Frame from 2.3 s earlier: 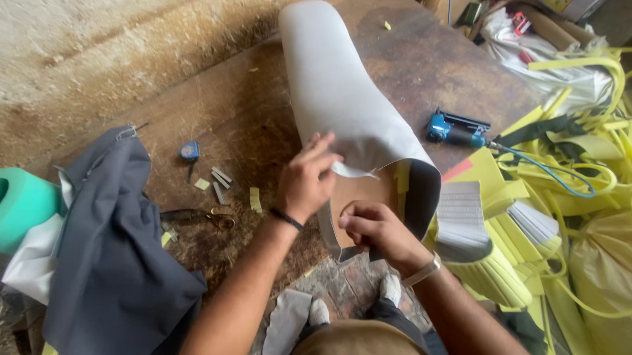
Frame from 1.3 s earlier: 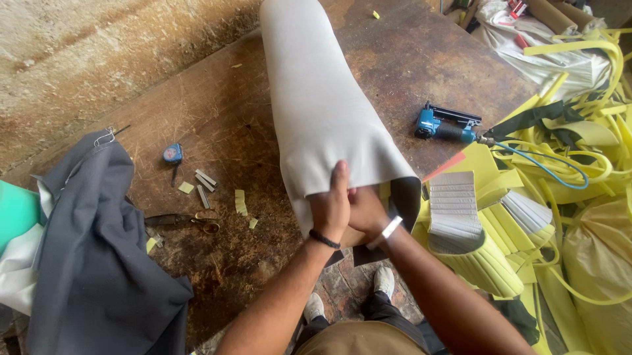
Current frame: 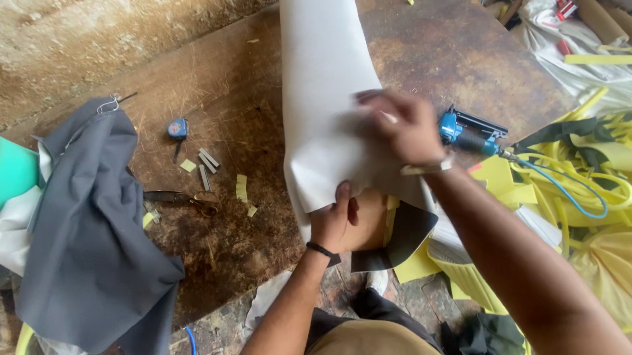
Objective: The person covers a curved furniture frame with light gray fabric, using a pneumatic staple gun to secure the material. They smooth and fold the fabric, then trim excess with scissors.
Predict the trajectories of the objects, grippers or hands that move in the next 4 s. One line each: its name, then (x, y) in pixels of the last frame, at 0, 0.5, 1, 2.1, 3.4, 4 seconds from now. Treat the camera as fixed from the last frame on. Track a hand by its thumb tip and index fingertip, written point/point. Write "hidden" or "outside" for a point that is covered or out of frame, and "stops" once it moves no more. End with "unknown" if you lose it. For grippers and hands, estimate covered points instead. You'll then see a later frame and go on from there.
blue pneumatic staple gun: (470, 133) (462, 126) (483, 192) (368, 217) (370, 234) (375, 238)
curved furniture frame covered in light gray fabric: (334, 113) (344, 116) (347, 118) (338, 116) (342, 117) (347, 115)
left hand: (349, 185)/(355, 204) (349, 186)/(353, 208) (353, 184)/(358, 205) (337, 198)/(332, 194) (323, 200)/(325, 207) (313, 197)/(306, 204)
right hand: (374, 113)/(368, 102) (453, 150)/(468, 125) (462, 218)/(463, 220) (365, 237)/(372, 221) (373, 249)/(380, 233) (378, 251)/(382, 234)

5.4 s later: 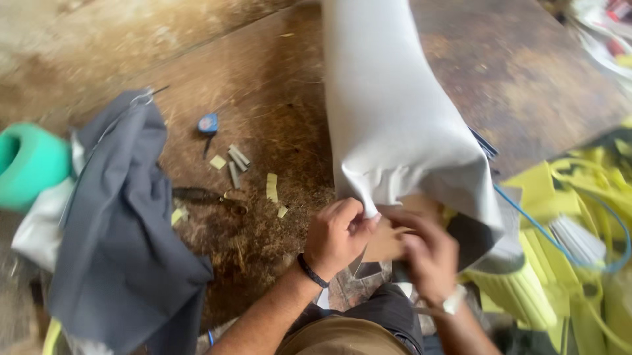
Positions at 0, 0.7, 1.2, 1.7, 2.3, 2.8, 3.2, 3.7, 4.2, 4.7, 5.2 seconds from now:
blue pneumatic staple gun: (484, 146) (484, 146) (484, 146) (484, 146) (484, 146) (484, 146) (484, 146) (484, 146) (514, 132) (373, 302) outside
curved furniture frame covered in light gray fabric: (397, 118) (408, 122) (408, 116) (396, 116) (398, 116) (403, 122) (406, 115) (392, 115) (400, 105) (382, 113) (384, 117)
left hand: (376, 219)/(361, 223) (353, 183)/(370, 157) (368, 167)/(359, 156) (363, 179)/(368, 127) (375, 157)/(371, 126) (382, 170)/(387, 113) (385, 174)/(372, 113) (375, 165)/(340, 124) (383, 166)/(329, 128) (383, 170)/(326, 134) (383, 169)/(332, 138)
right hand: (410, 242)/(402, 223) (365, 196)/(373, 184) (365, 179)/(371, 172) (372, 187)/(371, 187) (383, 185)/(383, 184) (376, 187)/(381, 188) (384, 181)/(385, 187) (485, 145)/(481, 139) (464, 150)/(470, 133) (434, 253)/(422, 204) (420, 250)/(414, 215)

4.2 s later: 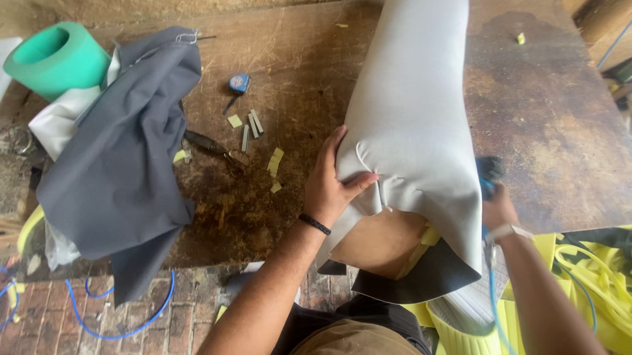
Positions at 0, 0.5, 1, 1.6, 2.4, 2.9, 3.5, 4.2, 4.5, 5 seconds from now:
blue pneumatic staple gun: (489, 177) (257, 249) (70, 269) (263, 348) (279, 335) (122, 354) outside outside outside outside
curved furniture frame covered in light gray fabric: (415, 128) (395, 130) (395, 135) (404, 133) (403, 132) (403, 137) (410, 132) (412, 139) (412, 137) (418, 135)
left hand: (378, 179)/(341, 127) (377, 184)/(337, 132) (378, 184)/(341, 138) (344, 229)/(339, 205) (370, 226)/(372, 228) (377, 224)/(378, 220) (386, 227)/(377, 222) (340, 237)/(338, 236) (348, 240)/(349, 241) (357, 239)/(355, 241)
right hand: (470, 198)/(484, 184) (397, 279)/(402, 229) (383, 271)/(389, 236) (414, 299)/(416, 261) (410, 306)/(416, 261) (400, 308)/(404, 254) (374, 283)/(390, 231) (407, 289)/(397, 249) (408, 294)/(397, 250) (390, 292)/(379, 252)

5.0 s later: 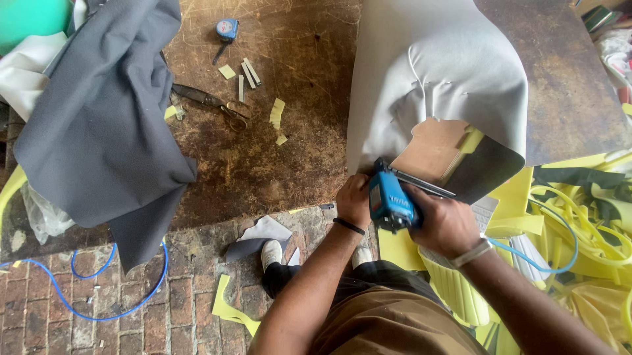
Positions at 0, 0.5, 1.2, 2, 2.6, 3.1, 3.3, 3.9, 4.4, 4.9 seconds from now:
blue pneumatic staple gun: (393, 198) (400, 180) (398, 210) (381, 217) (399, 230) (377, 245) (377, 231) (370, 226) (377, 229) (448, 232)
curved furniture frame covered in light gray fabric: (437, 69) (437, 69) (427, 84) (437, 90) (439, 101) (434, 102) (442, 104) (443, 97) (445, 101) (458, 62)
left hand: (374, 183)/(372, 185) (373, 185)/(377, 183) (357, 198)/(348, 195) (358, 204)/(360, 201) (352, 194)/(355, 189) (366, 187)/(366, 178) (367, 190)/(357, 176) (361, 186)/(357, 175) (356, 186)/(356, 174) (401, 168)/(400, 164)
right hand: (419, 223)/(406, 186) (410, 206)/(413, 171) (411, 232)/(405, 200) (397, 232)/(389, 209) (405, 255)/(407, 223) (362, 257)/(373, 249) (358, 241)/(367, 237) (349, 236)/(357, 230) (354, 235)/(363, 229) (424, 246)/(432, 246)

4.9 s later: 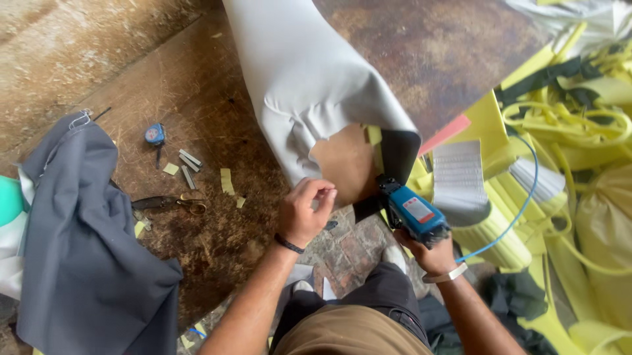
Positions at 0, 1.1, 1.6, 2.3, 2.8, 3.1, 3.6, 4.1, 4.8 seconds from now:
blue pneumatic staple gun: (414, 212) (417, 98) stops
curved furniture frame covered in light gray fabric: (321, 89) (310, 51) (273, 48) (282, 40) (293, 52) (294, 71) (297, 89) (300, 88) (307, 65)
left hand: (331, 190)/(328, 187) (350, 114)/(377, 98) (339, 99)/(363, 103) (339, 103)/(354, 110) (305, 89)/(302, 101) (341, 128)/(322, 135) (341, 139)/(339, 113) (364, 135)/(350, 118) (350, 125)/(338, 107)
right hand: (400, 235)/(408, 231) (380, 135)/(397, 98) (351, 149)/(345, 123) (334, 153)/(329, 133) (327, 143)/(319, 124) (337, 160)/(333, 156) (372, 157)/(369, 141) (365, 96)/(342, 100) (357, 102)/(347, 97)

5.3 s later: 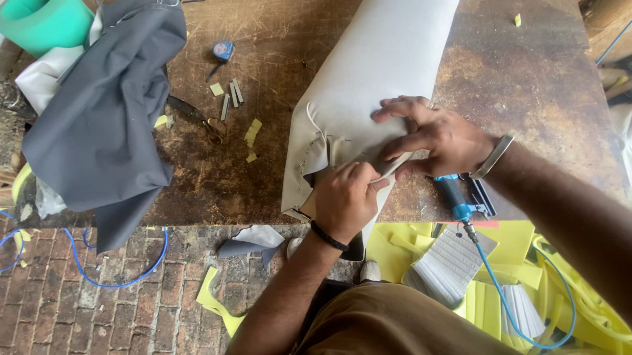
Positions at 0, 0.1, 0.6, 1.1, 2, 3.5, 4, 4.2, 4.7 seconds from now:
blue pneumatic staple gun: (459, 192) (459, 192) (459, 192) (459, 192) (418, 224) (424, 209) (454, 228) (439, 193) (438, 194)
curved furniture frame covered in light gray fabric: (365, 104) (364, 103) (368, 107) (373, 107) (368, 108) (356, 109) (371, 117) (370, 116) (347, 107)
left hand: (383, 176)/(369, 180) (381, 180)/(370, 186) (369, 160)/(352, 165) (373, 167)/(352, 175) (368, 162)/(348, 175) (348, 174)/(329, 181) (352, 179)/(337, 179) (371, 155)/(354, 124) (322, 98)/(313, 64)
right hand: (397, 174)/(385, 163) (400, 171)/(389, 163) (380, 172)/(389, 163) (387, 162)/(411, 131) (408, 256)/(417, 232) (423, 230)/(428, 205) (457, 249)/(460, 203) (439, 215)/(448, 191) (359, 205)/(333, 212)

